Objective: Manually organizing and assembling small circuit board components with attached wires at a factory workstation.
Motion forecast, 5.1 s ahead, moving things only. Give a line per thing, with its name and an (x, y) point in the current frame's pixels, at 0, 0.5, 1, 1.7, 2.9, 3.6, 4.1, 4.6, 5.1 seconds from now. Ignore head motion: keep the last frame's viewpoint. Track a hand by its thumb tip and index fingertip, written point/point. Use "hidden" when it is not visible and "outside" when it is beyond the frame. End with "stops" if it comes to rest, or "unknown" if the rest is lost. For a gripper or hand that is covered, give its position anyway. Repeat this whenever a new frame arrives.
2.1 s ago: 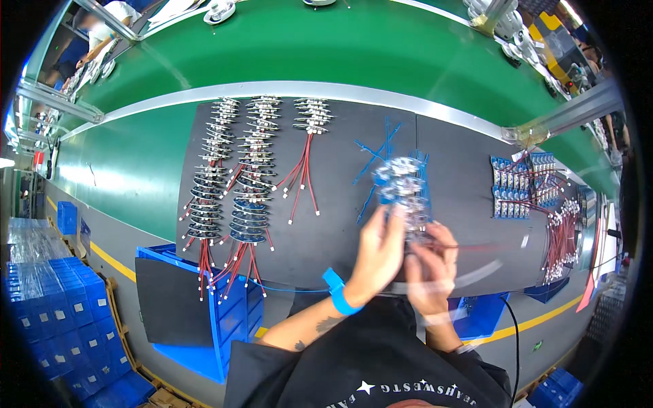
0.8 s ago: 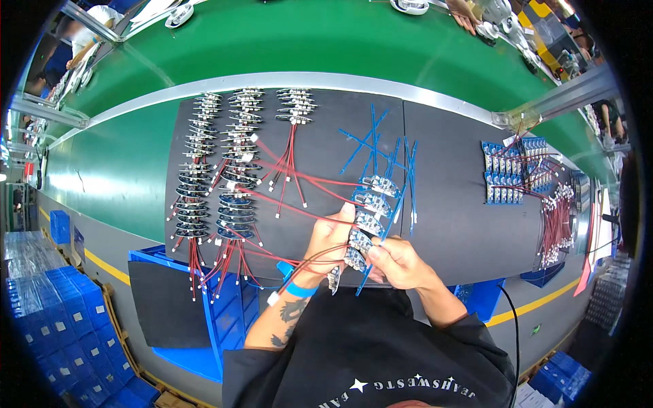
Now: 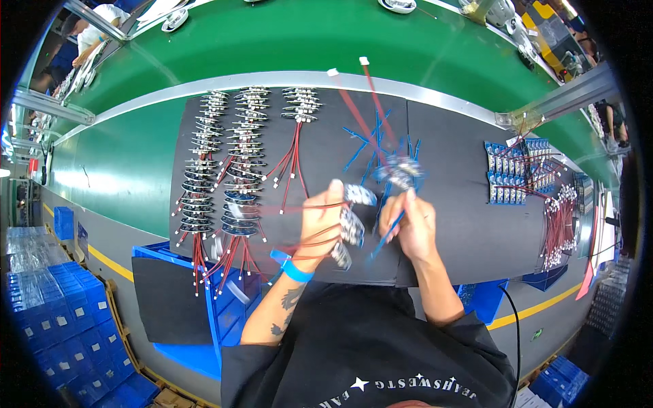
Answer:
bunch of small circuit boards with red wires: (351, 224) (351, 208) (346, 213) (355, 237) (342, 226) (342, 228) (340, 227) (325, 243) (325, 249)
thin blue panel edge strip: (394, 222) (418, 227) (434, 240) (381, 277) (417, 185) stops
left hand: (335, 179)/(351, 209) (347, 197)/(339, 206) (350, 220)/(345, 211) (339, 209)/(365, 238) (371, 249)/(351, 249) (335, 274)/(325, 264) (350, 258)/(335, 253) (323, 272)/(316, 266) (322, 279)/(318, 271)
right hand: (411, 190)/(394, 223) (435, 200)/(414, 231) (451, 213)/(426, 243) (370, 279)/(380, 291) (395, 211)/(403, 192) (374, 252)/(369, 240) (353, 215)/(344, 199) (341, 238)/(340, 219) (339, 263)/(338, 229)

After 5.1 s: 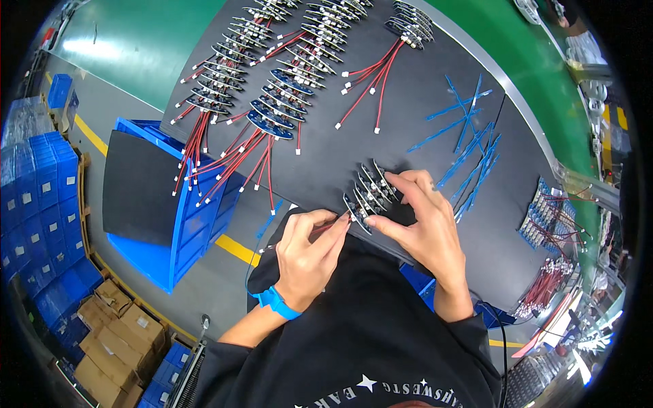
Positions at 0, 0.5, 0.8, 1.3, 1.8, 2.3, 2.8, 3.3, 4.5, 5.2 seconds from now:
bunch of small circuit boards with red wires: (369, 196) (362, 196) (393, 159) (390, 58) stops
blue circuit board panel with red wires: (535, 233) (535, 233) (535, 233) (535, 233) (533, 226) (494, 197) (439, 193) (430, 208) (380, 238) (369, 232)
strip of blue circuit boards with red wires: (542, 211) (542, 211) (542, 211) (542, 211) (541, 210) (518, 228) (477, 212) (463, 223) (519, 231) (519, 231)
small oval circuit board with red wire: hidden hidden hidden hidden hidden hidden hidden hidden (483, 178) (548, 219)
left hand: (342, 228)/(345, 217) (341, 223)/(340, 216) (367, 190)/(370, 180) (378, 82)/(367, 77) (440, 156)/(422, 176) (476, 176)/(476, 166) (426, 185)/(422, 183) (425, 168)/(438, 180) (377, 188)/(383, 201) (360, 184)/(368, 195)
right hand: (376, 218)/(392, 179) (390, 200)/(385, 183) (424, 163)/(418, 143) (446, 84)/(444, 71) (526, 220)/(540, 235) (493, 268)/(487, 264) (501, 209)/(485, 200) (490, 205)/(476, 192) (476, 190)/(487, 179) (534, 226)/(551, 211)

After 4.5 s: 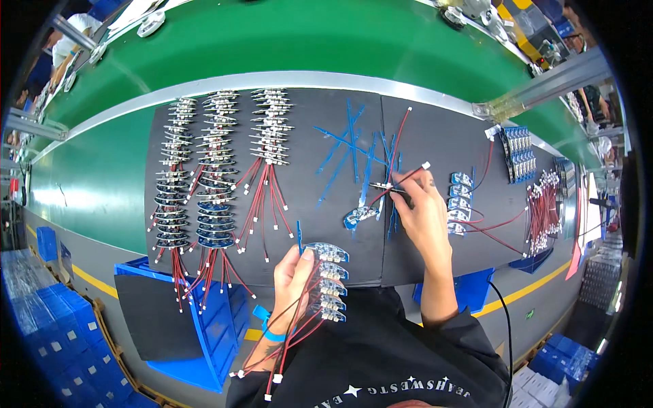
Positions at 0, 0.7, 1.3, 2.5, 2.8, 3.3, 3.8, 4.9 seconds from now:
blue circuit board panel with red wires: (329, 282) (317, 281) (294, 286) (340, 300) (337, 312) (336, 298) (321, 301) (240, 310)
small oval circuit board with red wire: (389, 188) (458, 183) (363, 226) (356, 246) (342, 243) (333, 231) (333, 231) (303, 215)
small oval circuit board with red wire: (358, 216) (358, 216) (358, 216) hidden hidden (390, 241) (352, 232) (307, 221)
left hand: (307, 248)/(321, 252) (294, 251)/(307, 255) (265, 254)/(284, 258) (334, 269)/(344, 270) (341, 277)/(358, 274) (349, 264)/(351, 273) (328, 270)/(338, 268) (209, 285)/(229, 282)
right hand: (397, 196)/(401, 181) (461, 191)/(468, 168) (372, 229)/(374, 217) (375, 259)/(377, 251) (361, 248)/(361, 242) (394, 239)/(396, 236) (358, 236)/(365, 228) (319, 225)/(317, 208)

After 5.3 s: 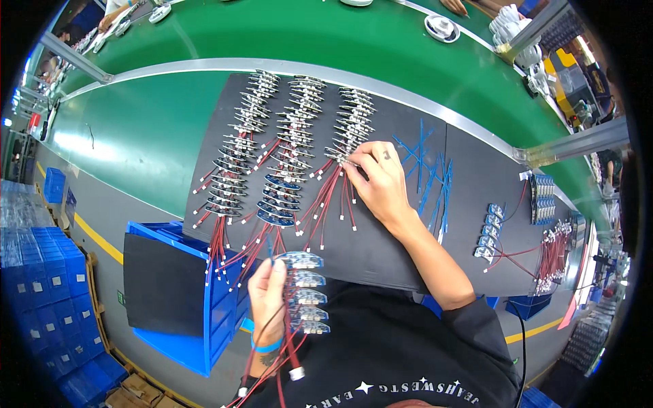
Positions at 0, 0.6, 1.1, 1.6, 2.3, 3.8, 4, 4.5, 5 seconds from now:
blue circuit board panel with red wires: (305, 293) (327, 283) (345, 288) (288, 283) (262, 287) (323, 283) (277, 275) (337, 281) hidden
small oval circuit board with red wire: hidden hidden (352, 247) (344, 173) stops
small oval circuit board with red wire: hidden hidden hidden hidden hidden (336, 264) (345, 206) (340, 197) (340, 197)
left hand: (278, 261)/(293, 260) (313, 256)/(325, 250) (332, 262)/(344, 275) (262, 264)/(272, 260) (233, 253)/(255, 262) (301, 260)/(329, 278) (247, 257)/(277, 268) (330, 285)/(332, 297) (256, 275)/(273, 300)
right hand: (351, 164)/(355, 159) (355, 176)/(358, 167) (366, 247)/(357, 240) (349, 188)/(352, 169) (352, 195)/(348, 185) (349, 261)/(339, 254) (362, 216)/(348, 201) (353, 286)/(338, 273) (346, 211)/(348, 200)

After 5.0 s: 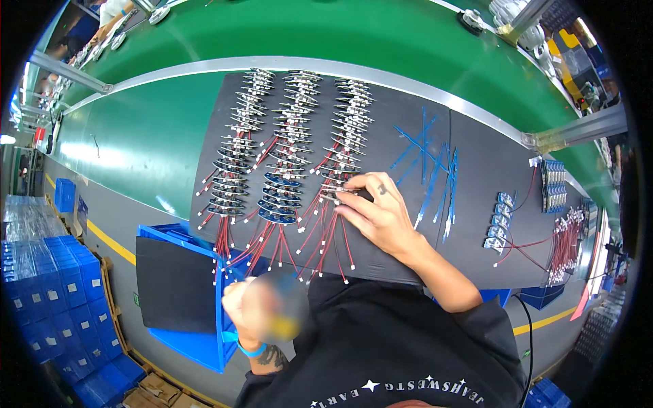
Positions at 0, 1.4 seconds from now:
strip of blue circuit boards with red wires: (499, 221) (433, 229)
left hand: (257, 276)/(275, 299) (391, 210)/(407, 217)
right hand: (345, 207)/(345, 196) (413, 268)/(418, 265)

